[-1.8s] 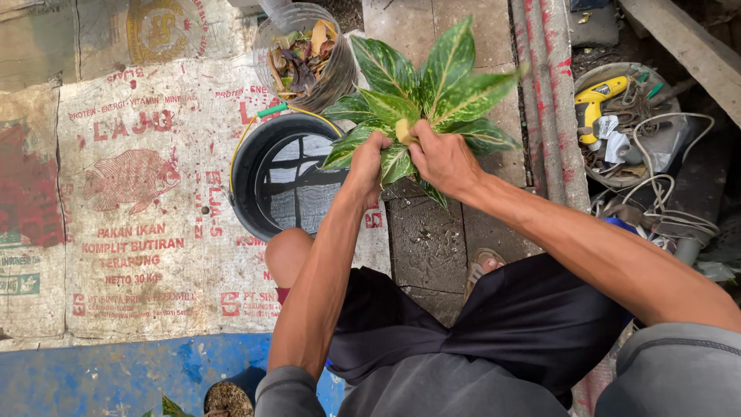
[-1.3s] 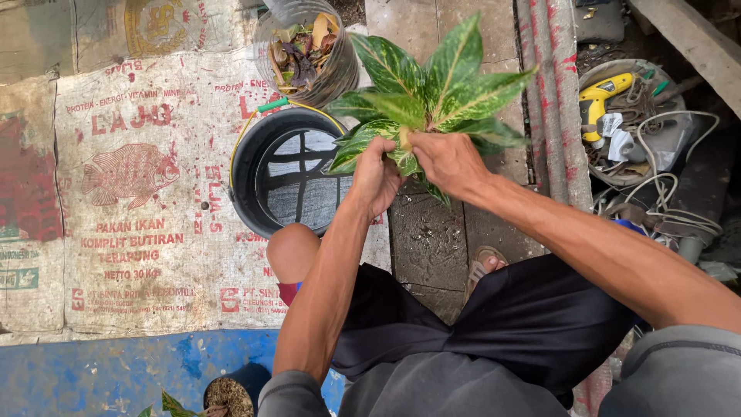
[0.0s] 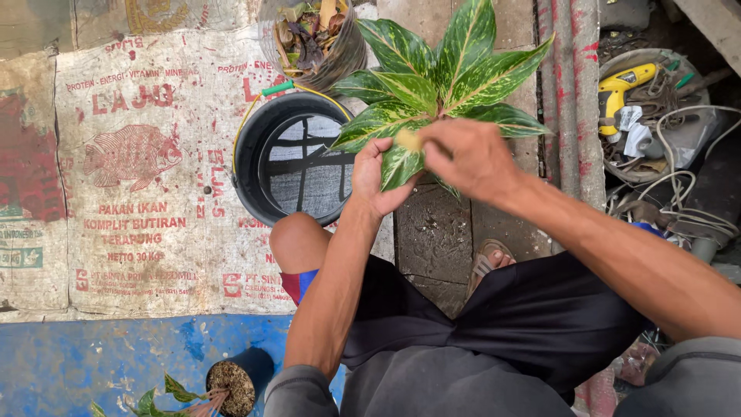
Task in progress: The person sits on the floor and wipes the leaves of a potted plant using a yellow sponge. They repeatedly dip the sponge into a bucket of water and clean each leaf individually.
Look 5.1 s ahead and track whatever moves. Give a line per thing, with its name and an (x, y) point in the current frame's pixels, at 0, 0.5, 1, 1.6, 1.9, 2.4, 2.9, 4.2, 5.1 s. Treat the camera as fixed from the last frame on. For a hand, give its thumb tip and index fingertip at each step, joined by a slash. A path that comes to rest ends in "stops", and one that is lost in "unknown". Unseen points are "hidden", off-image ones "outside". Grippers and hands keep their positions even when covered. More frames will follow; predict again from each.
yellow sponge: (408, 140) (438, 140) (435, 136) (406, 155) (408, 155) (389, 185) (412, 161) (533, 71) hidden
left hand: (390, 136)/(410, 130) (380, 141)/(410, 128) (380, 143)/(409, 130) (386, 140)/(411, 126) (391, 145)/(418, 132) (392, 147)/(412, 120) (406, 170)/(415, 161) (400, 173)/(398, 147) (411, 185)/(409, 175)
right hand: (430, 147)/(420, 138) (451, 146)/(443, 138) (447, 135)/(441, 133) (421, 158)/(417, 157) (423, 165)/(424, 154) (404, 189)/(398, 180) (427, 168)/(424, 161) (567, 69)/(553, 55) (515, 131)/(509, 121)

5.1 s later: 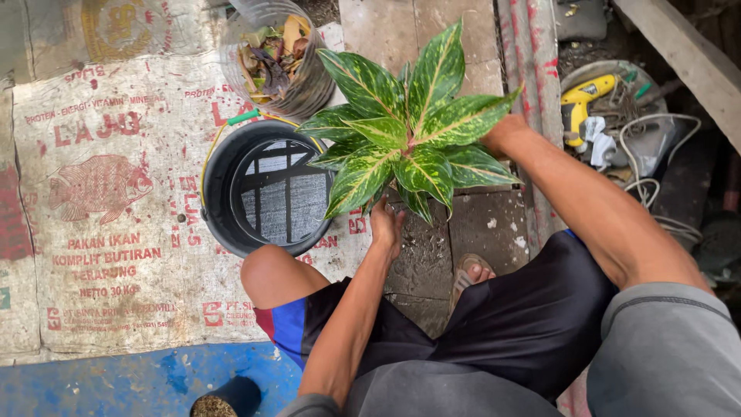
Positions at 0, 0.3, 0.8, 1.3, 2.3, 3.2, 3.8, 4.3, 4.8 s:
yellow sponge: hidden hidden hidden (450, 233) (361, 189) (349, 184) (342, 180) (340, 190) (321, 215)
large potted plant with variegated leaves: (410, 139) (410, 141) (404, 137) (364, 154) stops
left hand: (384, 200)/(382, 189) (379, 185)/(393, 188) (343, 132)/(368, 132) (336, 205)/(365, 197) (354, 208)/(369, 199) (350, 205)/(366, 195) (339, 191)/(357, 185) (347, 194)/(366, 192) (305, 196)/(345, 179)
right hand: (481, 142)/(476, 132) (462, 147)/(457, 139) (444, 212)/(442, 208) (444, 229)/(438, 232) (372, 191)/(363, 187) (364, 189)/(349, 176) (370, 187)/(344, 175) (361, 194)/(341, 188) (349, 211)/(327, 208)

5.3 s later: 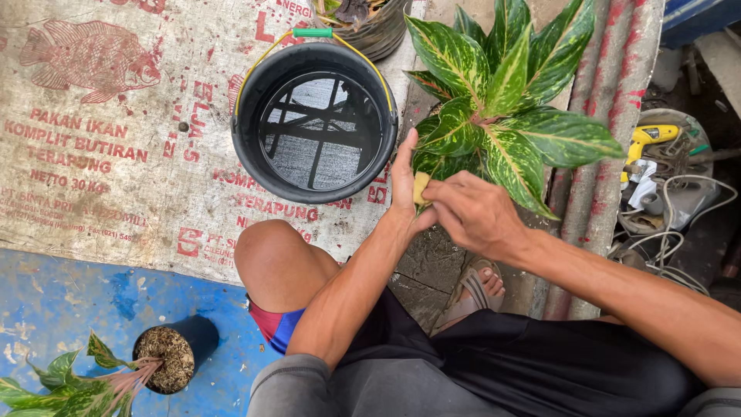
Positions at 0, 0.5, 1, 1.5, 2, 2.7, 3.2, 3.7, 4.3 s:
yellow sponge: (420, 186) (406, 232) (442, 215) (477, 198) (512, 181) (494, 150) hidden hidden (454, 138)
left hand: (413, 135)/(448, 139) (431, 150)/(448, 137) (478, 189)/(498, 161) (497, 182)/(492, 156) (477, 135)/(491, 138) (462, 111)/(469, 126) (454, 119)/(466, 127) (456, 120)/(465, 135) (461, 112)/(479, 123)
right hand: (437, 204)/(428, 192) (434, 253)/(420, 228) (587, 373)/(546, 343) (571, 326)/(552, 287) (517, 189)/(529, 165) (493, 151)/(512, 139) (491, 137)/(499, 130) (486, 142)/(487, 137) (469, 151)/(471, 133)

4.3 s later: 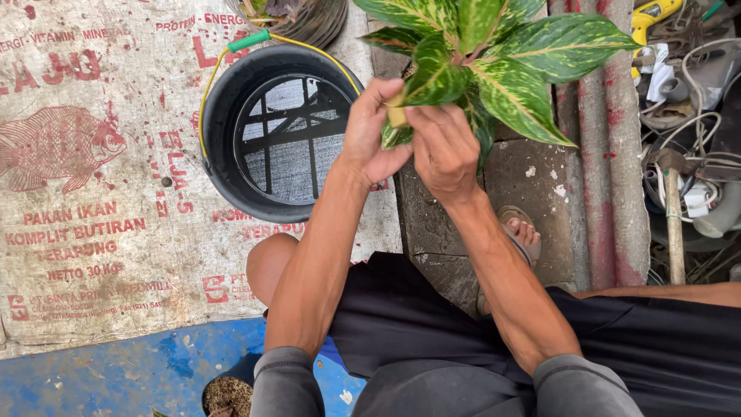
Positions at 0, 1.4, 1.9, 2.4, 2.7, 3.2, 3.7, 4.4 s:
yellow sponge: (397, 114) (424, 107) (443, 118) (389, 142) (414, 138) (380, 169) (685, 119) (450, 45)
left hand: (397, 82)/(419, 87) (386, 95)/(420, 83) (400, 110)/(428, 93) (396, 112)/(433, 86) (399, 111)/(429, 93) (388, 116)/(417, 90) (442, 159)/(432, 122) (404, 33)/(453, 44)
right hand: (419, 121)/(411, 103) (443, 122)/(443, 112) (456, 126)/(458, 109) (402, 160)/(403, 137) (426, 148)/(427, 129) (391, 190)/(384, 167) (712, 153)/(725, 119) (462, 68)/(464, 43)

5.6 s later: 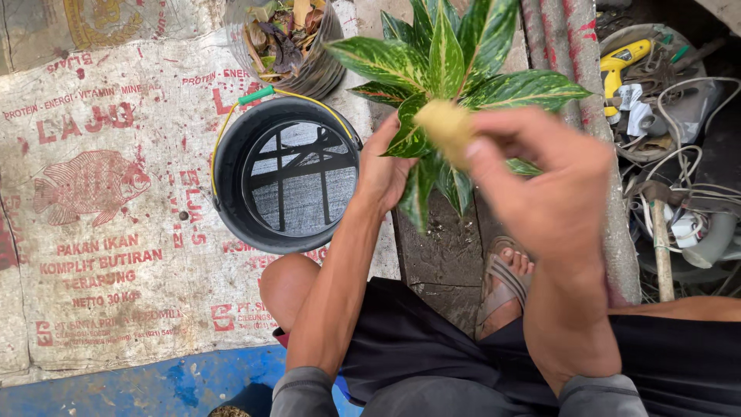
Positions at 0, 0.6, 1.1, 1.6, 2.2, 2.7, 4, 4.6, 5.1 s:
yellow sponge: (446, 130) (454, 158) (438, 120) (441, 109) (438, 80) outside (465, 10) (466, 20) (467, 28)
left hand: (404, 125)/(419, 112) (426, 124)/(420, 110) (409, 110)/(405, 125) (424, 131)/(421, 92) (426, 134)/(427, 103) (413, 79)/(412, 46) (462, 40)/(454, 30) (452, 60)/(448, 49) (462, 55)/outside
right hand: (476, 143)/(476, 119) (465, 154)/(466, 144) (435, 129)/(448, 127) (445, 115)/(445, 111) (457, 66)/(462, 61) outside (468, 11)/outside (460, 80)/(446, 70) (488, 33)/(472, 21)

